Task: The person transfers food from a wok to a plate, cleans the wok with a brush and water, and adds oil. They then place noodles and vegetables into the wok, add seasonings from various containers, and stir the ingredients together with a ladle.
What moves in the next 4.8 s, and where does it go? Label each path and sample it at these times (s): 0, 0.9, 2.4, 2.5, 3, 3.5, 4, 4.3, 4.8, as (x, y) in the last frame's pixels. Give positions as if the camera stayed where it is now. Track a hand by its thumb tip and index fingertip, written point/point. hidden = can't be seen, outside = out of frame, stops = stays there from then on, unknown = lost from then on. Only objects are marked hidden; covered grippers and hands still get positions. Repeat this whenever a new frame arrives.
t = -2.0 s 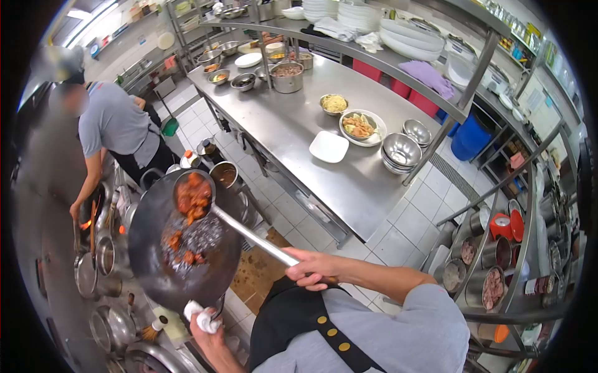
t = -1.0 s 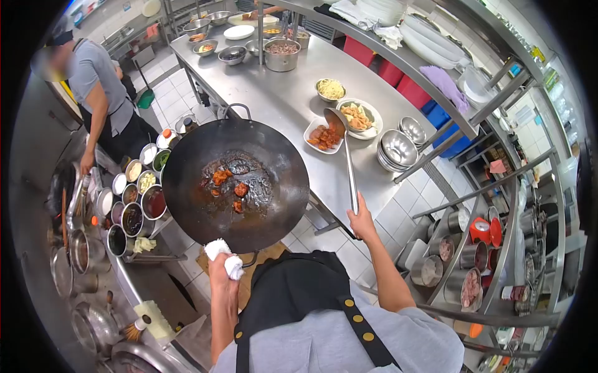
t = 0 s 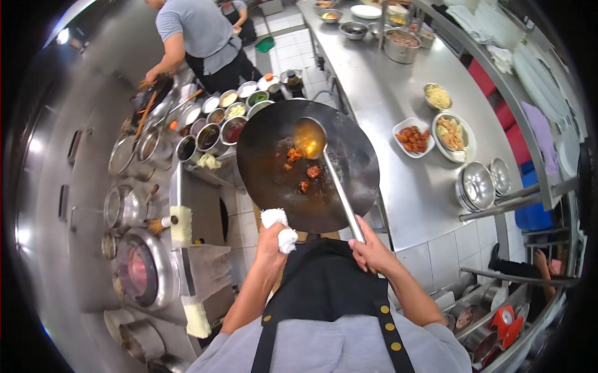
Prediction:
large black wok: (307, 166) (284, 176) (298, 174) (299, 176) (309, 168) (310, 172) (307, 175) (287, 192) (209, 223)
long steel ladle: (330, 168) (337, 183) (301, 201) (301, 200) (408, 165) (441, 158) (441, 161) (441, 158) (247, 182)
small white folded cloth: (279, 228) (270, 237) (278, 226) (274, 227) (279, 226) (279, 227) (276, 233) (264, 254) (193, 287)
left hand: (285, 226)/(283, 216) (275, 231)/(267, 220) (281, 220)/(273, 210) (278, 223)/(273, 217) (281, 220)/(278, 219) (282, 222)/(280, 219) (278, 225)/(276, 224) (263, 246)/(261, 244) (192, 281)/(192, 280)
right hand: (351, 241)/(356, 216) (353, 246)/(358, 221) (371, 245)/(349, 240) (361, 245)/(342, 239) (412, 240)/(413, 217) (427, 220)/(441, 202) (429, 229)/(446, 208) (434, 232)/(449, 210) (294, 270)/(289, 249)

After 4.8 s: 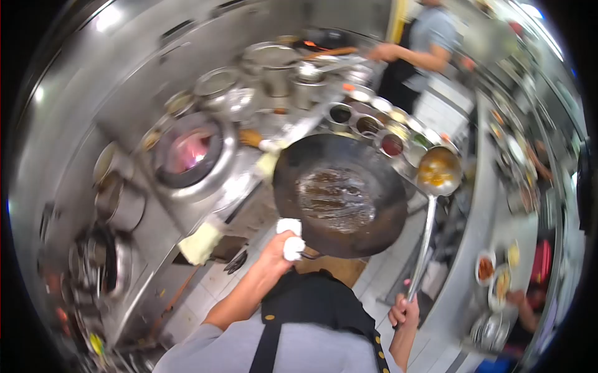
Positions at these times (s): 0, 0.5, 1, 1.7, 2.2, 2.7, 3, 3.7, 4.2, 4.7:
large black wok: (339, 196) (203, 160) (180, 139) (184, 146) stops
long steel ladle: (431, 210) (247, 123) (227, 77) (214, 81) (199, 126) (210, 99) (225, 80) (212, 80) (204, 131) (195, 142)
small white folded cloth: (291, 238) (190, 201) (193, 177) (194, 182) (196, 229) (195, 235) stops
left hand: (295, 232)/(293, 230) (189, 193)/(188, 191) (189, 169)/(190, 169) (182, 179)/(189, 175) (195, 224)/(191, 230) (194, 229)/(183, 235) (197, 230)/(180, 233) (194, 211)/(174, 212) (202, 169)/(189, 162) (216, 218)/(210, 210)
right hand: (405, 298)/(407, 278) (268, 177)/(268, 168) (231, 86)/(234, 85) (226, 77)/(219, 80) (209, 123)/(205, 128) (228, 116)/(227, 109) (230, 93)/(230, 89) (226, 76)/(221, 78) (216, 121)/(212, 126) (204, 143)/(200, 148)

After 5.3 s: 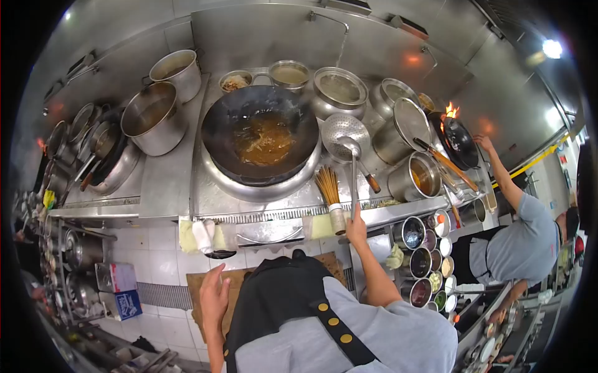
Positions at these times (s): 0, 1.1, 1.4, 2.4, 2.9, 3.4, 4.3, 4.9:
bamboo wok brush: (331, 197) (362, 132) (371, 145) (244, 110) (262, 113) (250, 120) (259, 149) (305, 127)
left hand: (228, 278)/(223, 265) (239, 276)/(233, 264) (253, 265)/(249, 251) (206, 290)/(199, 279) (220, 280)/(214, 268) (233, 279)/(226, 266) (213, 296)/(209, 289) (199, 290)/(196, 286)
right hand: (348, 216)/(359, 200) (358, 140)/(364, 141) (367, 156)/(376, 152) (253, 128)/(256, 114) (270, 134)/(274, 119) (260, 137)/(263, 120) (282, 155)/(279, 138) (308, 139)/(307, 119)

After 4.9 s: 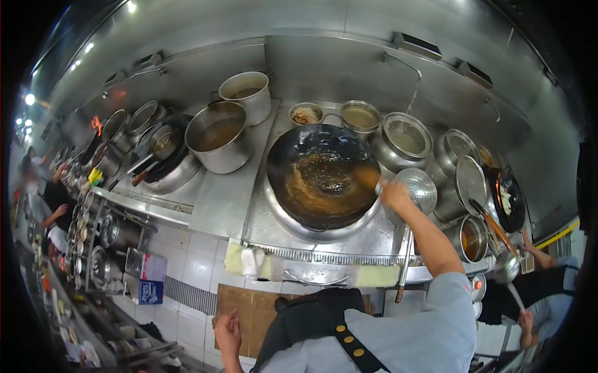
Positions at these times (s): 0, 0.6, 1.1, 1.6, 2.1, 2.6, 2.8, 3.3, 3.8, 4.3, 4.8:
large black wok: (323, 176) (323, 176) (324, 176) (323, 193) (345, 182) (325, 203) (328, 181) stops
long steel ladle: (408, 247) (408, 247) (408, 247) (408, 247) (408, 247) (408, 247) (412, 240) (428, 177) (420, 171) (417, 209) (414, 250)
bamboo wok brush: (372, 181) (352, 217) (361, 180) (334, 247) (375, 211) (385, 232) (383, 240) stops
left hand: (237, 315)/(235, 310) (314, 256)/(316, 241) (326, 241)/(323, 240) (321, 271)/(315, 269) (362, 208)/(355, 212) (336, 259)/(327, 263) (341, 240)/(333, 241) (331, 257)/(335, 244) (277, 282)/(273, 281) (331, 252)/(331, 231) (327, 256)/(330, 231)
right hand: (373, 193)/(375, 172) (376, 226)/(365, 203) (378, 216)/(377, 190) (359, 269)/(351, 246) (392, 231)/(391, 212) (391, 244)/(392, 238) (403, 283)/(410, 277) (418, 200)/(418, 202) (423, 178)/(419, 178) (413, 241)/(415, 232) (387, 262)/(401, 250)

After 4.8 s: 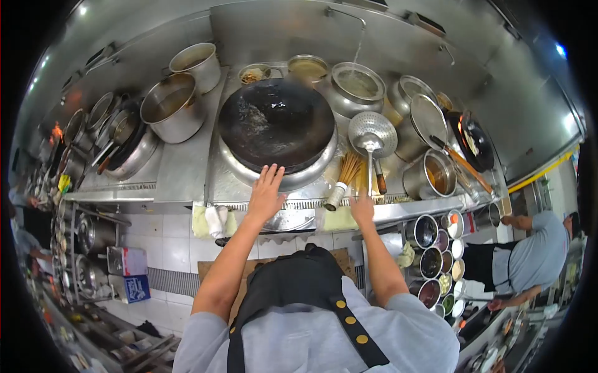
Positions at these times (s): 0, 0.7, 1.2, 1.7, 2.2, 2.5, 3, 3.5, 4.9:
large black wok: (277, 126) (277, 126) (275, 122) (275, 123) (274, 121) (274, 121) (271, 117) (268, 119) (299, 112)
bamboo wok brush: (344, 180) (336, 167) (274, 125) (272, 101) (243, 113) (260, 123) (284, 139) (236, 114) (318, 157)
left hand: (284, 194)/(282, 166) (236, 236)/(229, 217) (286, 171)/(283, 160) (283, 167)/(277, 171) (279, 166)/(274, 168) (289, 169)/(283, 171) (285, 165)/(279, 168) (275, 166)/(265, 161) (302, 120)/(290, 123)
right hand: (351, 199)/(364, 186) (330, 184)/(340, 177) (289, 130)/(289, 118) (284, 118)/(288, 102) (253, 129)/(261, 112) (274, 136)/(278, 122) (302, 148)/(302, 130) (246, 131)/(254, 116) (339, 171)/(337, 152)

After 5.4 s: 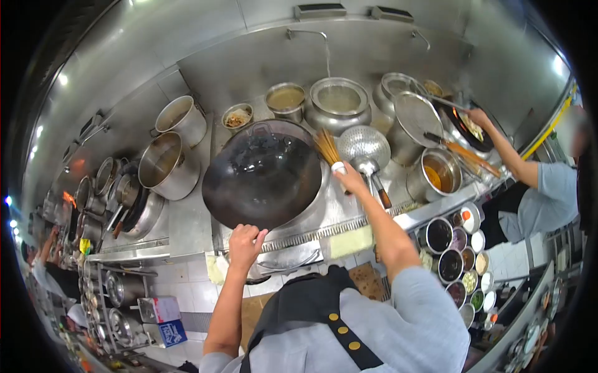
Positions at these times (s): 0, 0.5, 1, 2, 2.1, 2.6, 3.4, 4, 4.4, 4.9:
large black wok: (263, 181) (264, 164) (254, 182) (258, 176) (258, 178) (258, 180) (265, 159) stops
long steel ladle: (372, 191) (372, 191) (372, 191) (372, 191) (372, 191) (372, 191) (370, 188) (414, 232) (382, 310) (320, 295)
bamboo wok brush: (331, 155) (352, 187) (259, 165) (333, 176) (306, 179) (338, 170) (342, 215) stops
grey towel: (289, 257) (289, 257) (289, 257) (289, 257) (289, 257) (289, 257) (289, 257) (289, 257) (289, 264) (294, 298)
left hand: (262, 228)/(256, 235) (231, 209)/(238, 204) (226, 223)/(234, 235) (211, 198)/(216, 211) (209, 195)/(214, 209) (221, 222)/(229, 226) (271, 218)/(268, 210) (294, 294)/(297, 289) (276, 274)/(273, 270) (300, 307)/(303, 304)
right hand: (334, 173)/(345, 157) (348, 214)/(362, 198) (261, 190)/(263, 179) (332, 204)/(340, 186) (324, 210)/(328, 187) (335, 192)/(346, 182) (370, 236)/(376, 225) (368, 306)/(372, 311) (388, 355)/(394, 357) (345, 294)/(346, 294)

